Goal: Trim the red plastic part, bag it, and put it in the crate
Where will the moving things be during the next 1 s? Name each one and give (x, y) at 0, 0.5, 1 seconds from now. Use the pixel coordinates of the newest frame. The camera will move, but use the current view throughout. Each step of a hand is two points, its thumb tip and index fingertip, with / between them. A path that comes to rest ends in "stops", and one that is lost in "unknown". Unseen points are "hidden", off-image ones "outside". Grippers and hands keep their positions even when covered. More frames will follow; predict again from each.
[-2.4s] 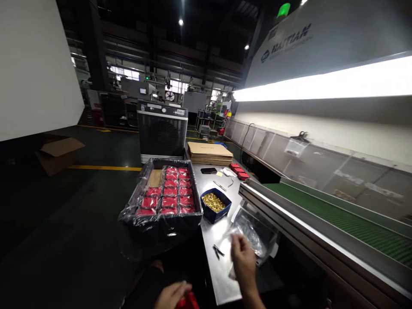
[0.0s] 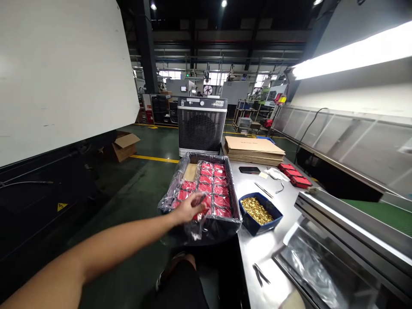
red plastic part: (199, 204) (192, 173) (192, 180)
small clear plastic bag: (199, 204) (192, 173) (193, 179)
left hand: (207, 202)/(203, 197) (200, 170)/(199, 167) (199, 173)/(198, 172)

